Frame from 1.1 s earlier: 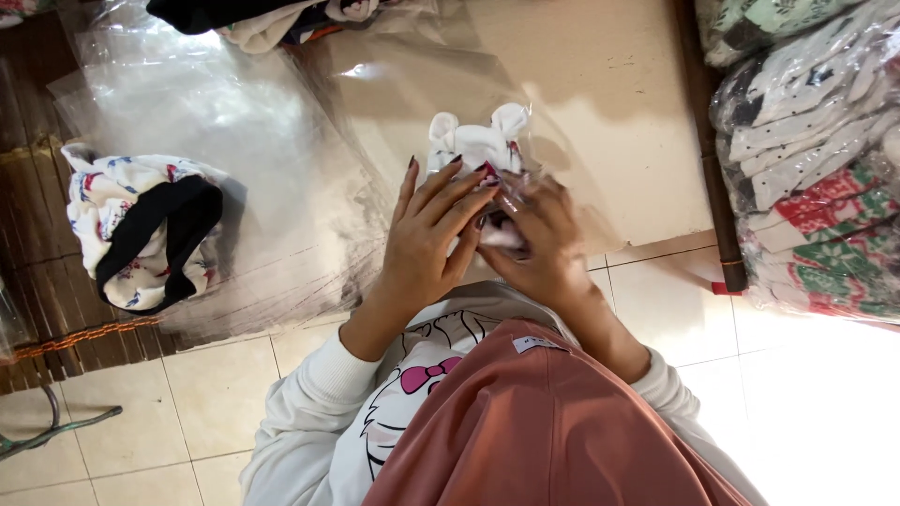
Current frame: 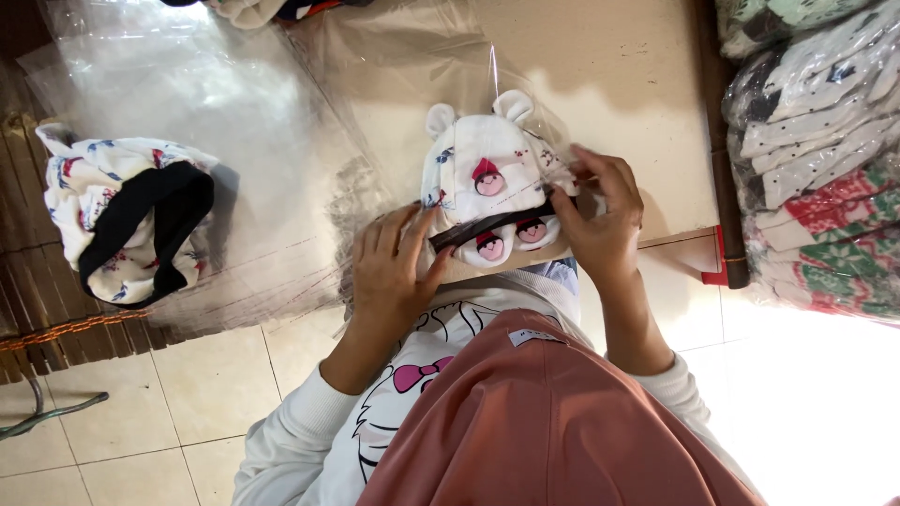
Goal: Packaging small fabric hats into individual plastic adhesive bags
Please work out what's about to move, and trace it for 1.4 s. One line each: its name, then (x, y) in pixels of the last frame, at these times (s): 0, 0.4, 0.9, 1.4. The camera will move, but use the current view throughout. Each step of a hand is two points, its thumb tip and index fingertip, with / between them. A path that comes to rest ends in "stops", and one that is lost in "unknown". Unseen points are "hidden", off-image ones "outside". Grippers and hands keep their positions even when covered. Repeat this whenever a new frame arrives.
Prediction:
white bear-ear baby hat set with pink patches: (489, 186) (480, 180) (475, 177) (476, 173)
clear plastic adhesive bag: (481, 152) (471, 146) (459, 145) (461, 144)
left hand: (456, 247)/(435, 202) (475, 234)/(476, 195) (458, 254)/(426, 203) (445, 248)/(431, 208)
right hand: (554, 185)/(572, 152) (543, 193)/(548, 181) (544, 175)/(547, 157) (539, 171)/(549, 159)

